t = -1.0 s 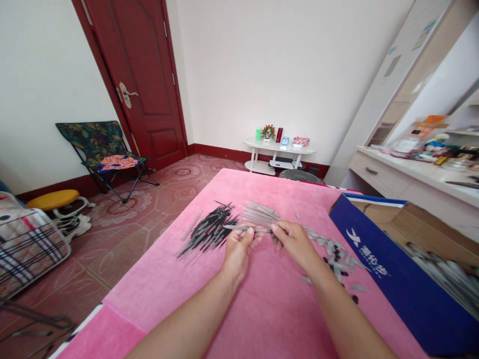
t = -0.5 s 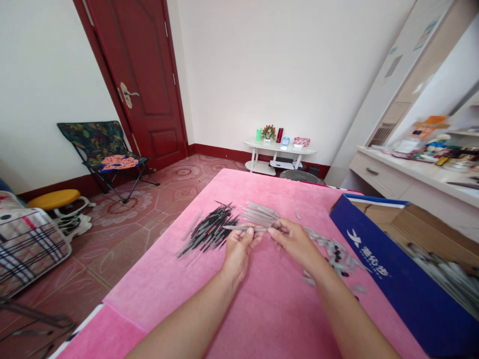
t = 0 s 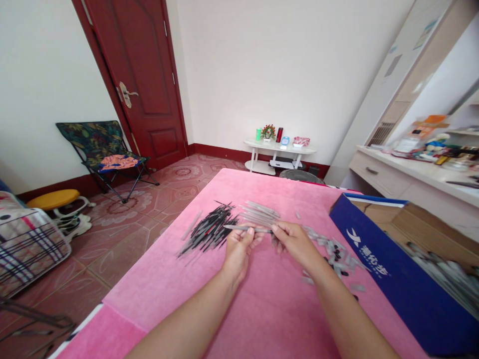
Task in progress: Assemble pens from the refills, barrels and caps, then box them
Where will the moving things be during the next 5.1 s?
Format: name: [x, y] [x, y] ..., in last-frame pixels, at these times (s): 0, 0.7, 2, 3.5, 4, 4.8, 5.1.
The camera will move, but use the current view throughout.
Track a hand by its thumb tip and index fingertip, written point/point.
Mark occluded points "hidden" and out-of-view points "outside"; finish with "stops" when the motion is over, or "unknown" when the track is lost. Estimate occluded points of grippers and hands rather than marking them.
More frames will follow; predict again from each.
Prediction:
translucent pen barrel: hidden hidden hidden hidden [283, 212] [295, 213] [292, 212]
black pen refill: hidden hidden hidden [216, 203] [259, 220] [270, 234] [269, 235]
left hand: [254, 229]/[254, 227] [247, 225]/[247, 224] [202, 219]/[195, 219] [228, 209]/[232, 210] [259, 235]/[262, 241] [266, 248]/[268, 254] [265, 246]/[267, 253]
right hand: [273, 226]/[275, 239] [280, 248]/[279, 245] [291, 229]/[296, 238] [266, 226]/[265, 223] [276, 218]/[276, 215] [291, 215]/[291, 212] [287, 216]/[286, 214]

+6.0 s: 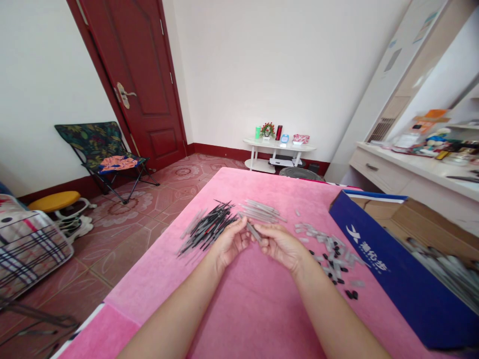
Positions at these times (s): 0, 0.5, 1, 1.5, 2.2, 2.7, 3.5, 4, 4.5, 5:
translucent pen barrel: [251, 228] [235, 219] [242, 221] stops
small black end cap: [287, 251] [288, 251] [271, 223] [273, 221] [266, 221] [266, 222] [263, 220] [264, 223] hidden hidden
left hand: [246, 218]/[250, 221] [236, 215]/[235, 214] [245, 220]/[245, 220] stops
right hand: [258, 225]/[253, 227] [292, 252]/[287, 249] [273, 226]/[271, 220] [273, 220]/[270, 216] [267, 225]/[266, 220] [268, 225]/[267, 220] [266, 219]/[267, 225] [268, 218]/[268, 234] [264, 224]/[266, 226] [265, 222]/[267, 234]

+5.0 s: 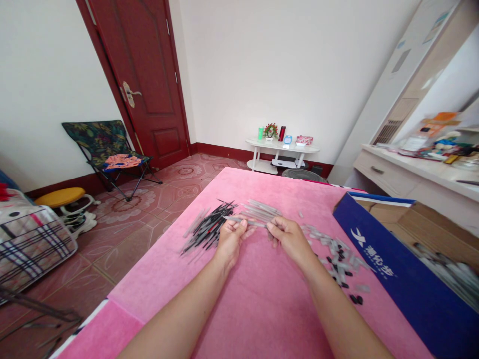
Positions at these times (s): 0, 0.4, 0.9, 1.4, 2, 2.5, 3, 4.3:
translucent pen barrel: [245, 221] [256, 230] hidden hidden hidden hidden hidden hidden
translucent pen barrel: hidden hidden hidden hidden hidden hidden [256, 221] [205, 196]
left hand: [247, 221]/[246, 219] [260, 231]/[260, 232] [257, 228]/[261, 234] [256, 227]/[260, 235] [220, 213]/[232, 220] [232, 215]/[241, 225] [244, 220]/[250, 224] [217, 202]/[221, 205]
right hand: [269, 224]/[271, 236] [264, 241]/[259, 230] unknown

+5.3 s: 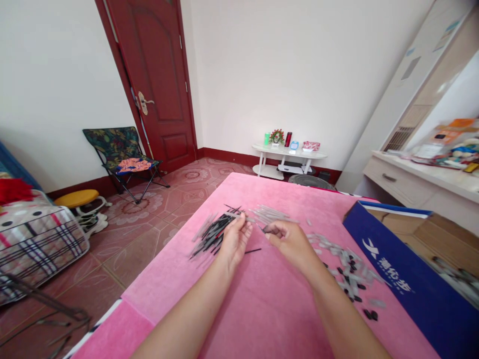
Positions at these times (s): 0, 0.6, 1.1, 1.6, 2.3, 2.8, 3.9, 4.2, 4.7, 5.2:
translucent pen barrel: [241, 217] [257, 229] [260, 234] [248, 226] [250, 228] stops
black pen refill: [265, 230] [279, 235] hidden hidden hidden hidden hidden hidden hidden hidden
small black end cap: hidden hidden hidden hidden [292, 223] [275, 229] [274, 234] [274, 233] [273, 232] hidden
left hand: [246, 215]/[247, 215] [262, 226]/[264, 227] [264, 232]/[267, 235] [249, 223]/[250, 224] [257, 227]/[258, 228] [257, 227]/[257, 226] [262, 232]/[262, 227] stops
right hand: [271, 236]/[264, 234] [285, 224]/[283, 227] [323, 244]/[319, 241] unknown

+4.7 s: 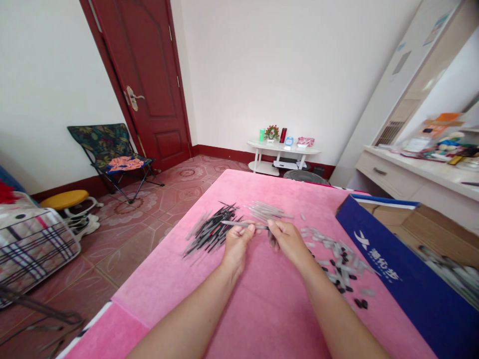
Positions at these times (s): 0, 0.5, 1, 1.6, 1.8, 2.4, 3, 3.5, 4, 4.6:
translucent pen barrel: [244, 224] [245, 224] [245, 225] [261, 231] [263, 234] [268, 236] [270, 235] [270, 235] [273, 237] [271, 239]
clear pen cap: hidden hidden hidden [308, 234] [308, 234] [297, 231] [296, 231] [288, 232] [290, 236] [288, 236]
left hand: [254, 226]/[255, 223] [256, 226]/[256, 224] [255, 226]/[255, 224] [263, 229]/[270, 226] [267, 233]/[271, 233] [268, 235]/[272, 234] [267, 238]/[272, 235] [265, 238]/[270, 237] stops
right hand: [269, 222]/[270, 237] [267, 226]/[269, 234] [268, 225]/[270, 237] [318, 243]/[313, 239] [316, 247]/[315, 244] [304, 233]/[302, 231] [300, 231]/[297, 232] [293, 232]/[292, 237] [293, 237]/[292, 239] [294, 236]/[287, 238]

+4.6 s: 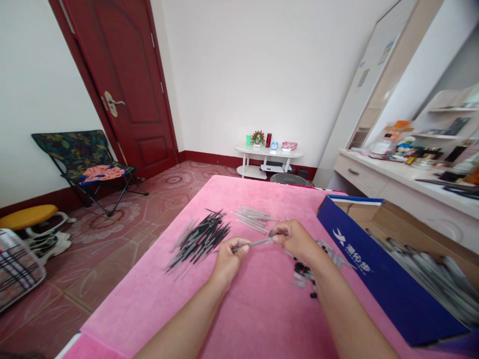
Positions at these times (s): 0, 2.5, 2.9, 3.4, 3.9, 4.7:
translucent pen barrel: hidden [254, 228] [235, 227] [218, 219] [217, 222] [229, 229]
black pen refill: hidden [222, 249] [230, 241] [239, 232] [241, 221] [257, 231]
left hand: [250, 247]/[253, 244] [276, 286]/[281, 280] [241, 224]/[241, 225] [216, 215]/[218, 215] [217, 214]/[218, 214] [237, 227]/[237, 226]
right hand: [276, 239]/[270, 241] [261, 236]/[260, 235] [247, 237]/[244, 230] [259, 235]/[258, 235] [269, 226]/[268, 227] [282, 227]/[281, 230]

